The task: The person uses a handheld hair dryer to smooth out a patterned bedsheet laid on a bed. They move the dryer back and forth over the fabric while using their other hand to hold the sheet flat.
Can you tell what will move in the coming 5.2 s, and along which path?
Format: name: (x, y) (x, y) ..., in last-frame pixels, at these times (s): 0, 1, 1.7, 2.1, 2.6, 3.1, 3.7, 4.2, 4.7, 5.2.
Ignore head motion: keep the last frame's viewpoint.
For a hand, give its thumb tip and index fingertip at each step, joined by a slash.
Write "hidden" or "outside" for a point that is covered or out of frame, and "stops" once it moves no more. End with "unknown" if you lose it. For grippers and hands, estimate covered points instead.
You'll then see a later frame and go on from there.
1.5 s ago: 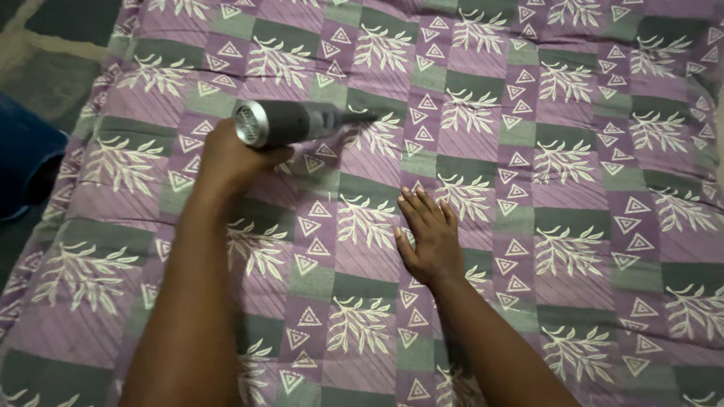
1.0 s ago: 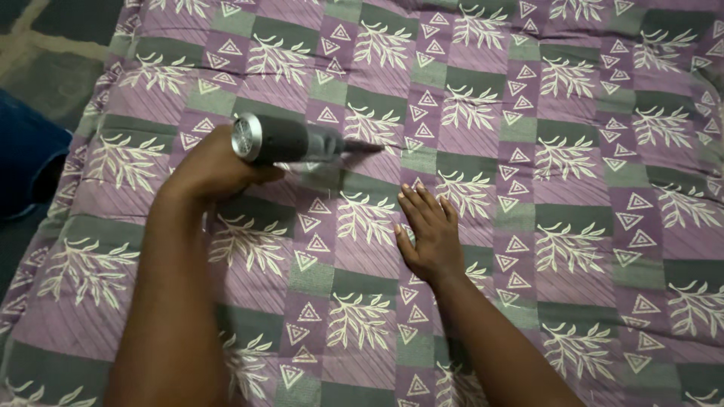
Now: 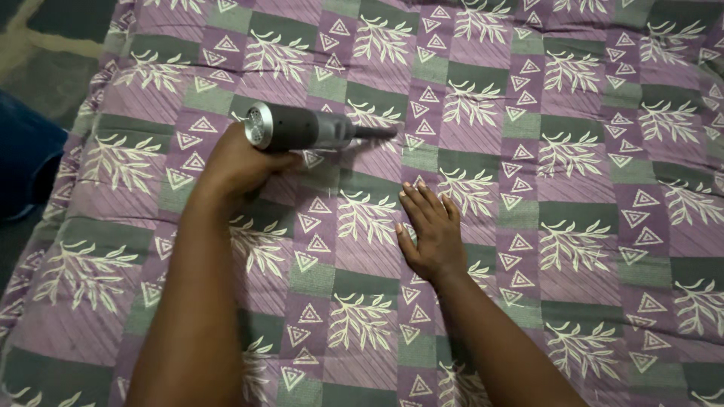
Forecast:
black and silver handheld vacuum (dryer-like): (308, 129) (340, 120) (335, 128) (365, 121) (320, 125) (330, 117) (340, 112) (309, 116) (297, 135) (329, 112)
left hand: (297, 166)/(290, 143) (333, 155)/(317, 132) (319, 163)/(308, 135) (363, 154)/(343, 119) (309, 162)/(301, 134) (325, 156)/(310, 126) (338, 147)/(314, 118) (298, 154)/(283, 131) (278, 171)/(274, 148) (320, 150)/(300, 121)

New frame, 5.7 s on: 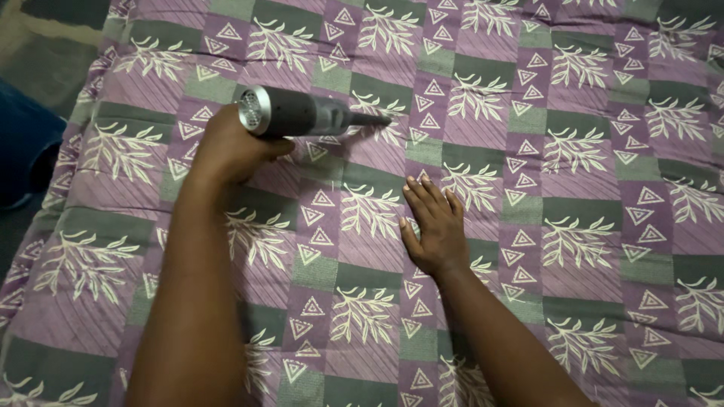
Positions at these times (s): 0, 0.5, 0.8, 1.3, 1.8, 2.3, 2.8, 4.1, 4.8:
black and silver handheld vacuum (dryer-like): (303, 115) (280, 133) (327, 104) (295, 118) (298, 107) (306, 96) (284, 127) (271, 103) (375, 142)
left hand: (287, 153)/(276, 133) (260, 170)/(257, 145) (319, 142)/(302, 114) (283, 156)/(275, 130) (289, 147)/(274, 122) (306, 135)/(282, 109) (268, 167)/(266, 139) (262, 145)/(249, 118) (372, 197)/(350, 130)
right hand: (402, 220)/(406, 187) (402, 221)/(405, 188) (402, 219)/(406, 187) (401, 220)/(404, 187) (402, 220)/(405, 188) (402, 220)/(405, 187) (401, 220)/(405, 187) (401, 221)/(404, 188) (410, 241)/(413, 196)

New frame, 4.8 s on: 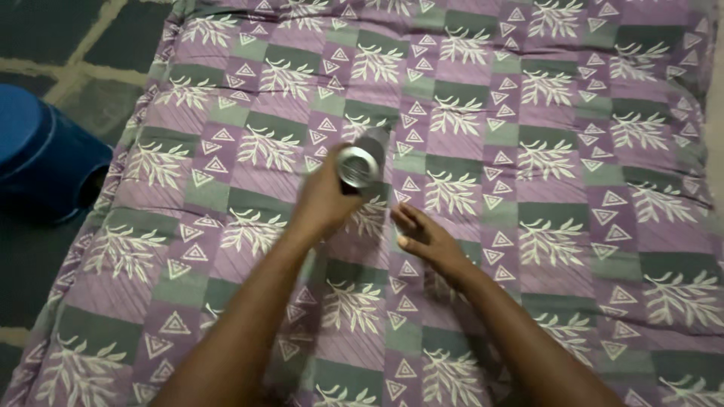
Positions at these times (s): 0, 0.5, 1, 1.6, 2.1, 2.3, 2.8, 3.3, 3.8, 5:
black and silver handheld vacuum (dryer-like): (365, 156) (431, 168) (474, 152) (486, 159) (490, 159) (488, 159) (469, 159) (475, 157) (473, 166) (475, 166)
left hand: (363, 202)/(345, 147) (394, 236)/(378, 163) (389, 247)/(375, 158) stops
right hand: (397, 241)/(402, 204) (442, 199)/(438, 196) (480, 174)/(486, 171) (497, 183)/(500, 180) (501, 190)/(501, 167) (495, 190)/(499, 167) (480, 188)/(489, 165) (482, 183)/(490, 163) (485, 192)/(487, 166) (491, 189)/(494, 168)

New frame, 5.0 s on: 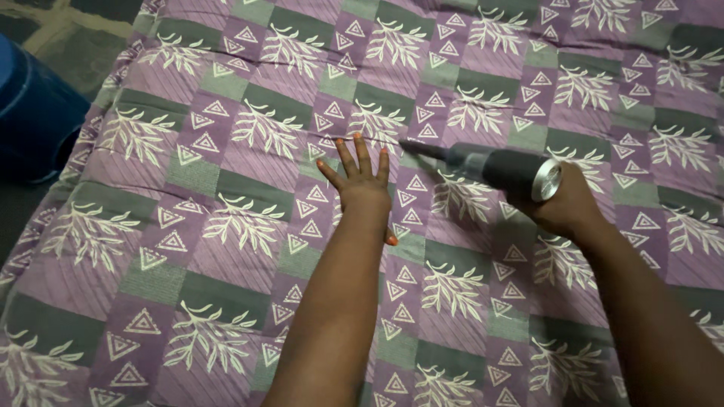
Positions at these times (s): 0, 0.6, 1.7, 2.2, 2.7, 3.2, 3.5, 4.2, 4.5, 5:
black and silver handheld vacuum (dryer-like): (493, 167) (493, 184) (492, 128) (492, 180) (497, 164) (499, 163) (495, 169) (494, 165) (500, 174) (494, 127)
left hand: (388, 247)/(383, 146) (389, 246)/(384, 145) (391, 245)/(385, 145) (415, 203)/(386, 156) (407, 196)/(384, 158) (406, 194)/(385, 159) (408, 195)/(387, 156) (416, 180)/(385, 143) stops
right hand: (508, 195)/(514, 172) (511, 215)/(515, 194) (502, 165)/(512, 142) (502, 210)/(516, 187) (502, 195)/(512, 170) (500, 196)/(511, 176) (505, 199)/(514, 177) (507, 199)/(518, 181) (515, 208)/(519, 185) (507, 164)/(521, 147)

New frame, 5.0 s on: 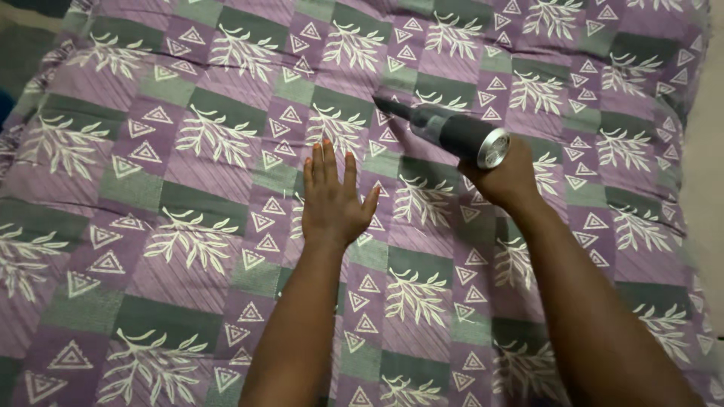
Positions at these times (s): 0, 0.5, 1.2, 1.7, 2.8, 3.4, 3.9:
black and silver handheld vacuum (dryer-like): (450, 131) (466, 149) (470, 126) (482, 184) (470, 165) (458, 223) (431, 218)
left hand: (377, 186)/(346, 151) (376, 186)/(345, 150) (376, 185)/(344, 150) (377, 185)/(347, 151) (376, 186)/(347, 151) (386, 207)/(357, 151) (376, 204)/(343, 148)
right hand: (463, 168)/(476, 151) (483, 184)/(489, 156) (484, 162)/(493, 139) (499, 215)/(501, 192) (480, 201)/(487, 180) (466, 261)/(479, 241) (446, 259)/(457, 232)

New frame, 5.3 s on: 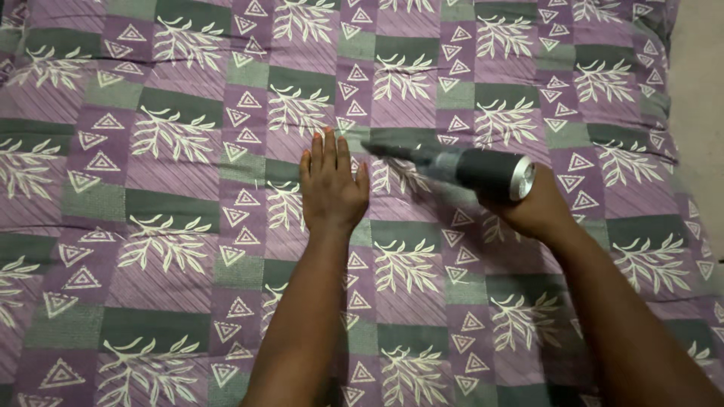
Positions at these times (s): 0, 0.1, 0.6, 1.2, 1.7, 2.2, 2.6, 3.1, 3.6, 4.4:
black and silver handheld vacuum (dryer-like): (466, 167) (462, 156) (473, 159) (459, 145) (448, 151) (478, 160) (478, 136) (473, 143) (484, 158) (460, 149)
left hand: (362, 164)/(339, 136) (370, 166)/(345, 136) (371, 167)/(345, 137) (376, 168)/(348, 137) stops
right hand: (480, 200)/(485, 173) (474, 189)/(483, 169) (484, 190)/(487, 162) (465, 183)/(479, 161) (463, 186)/(474, 162) (492, 194)/(488, 163) (482, 173)/(494, 149) (476, 180)/(491, 153) (495, 192)/(498, 160) (466, 186)/(478, 163)

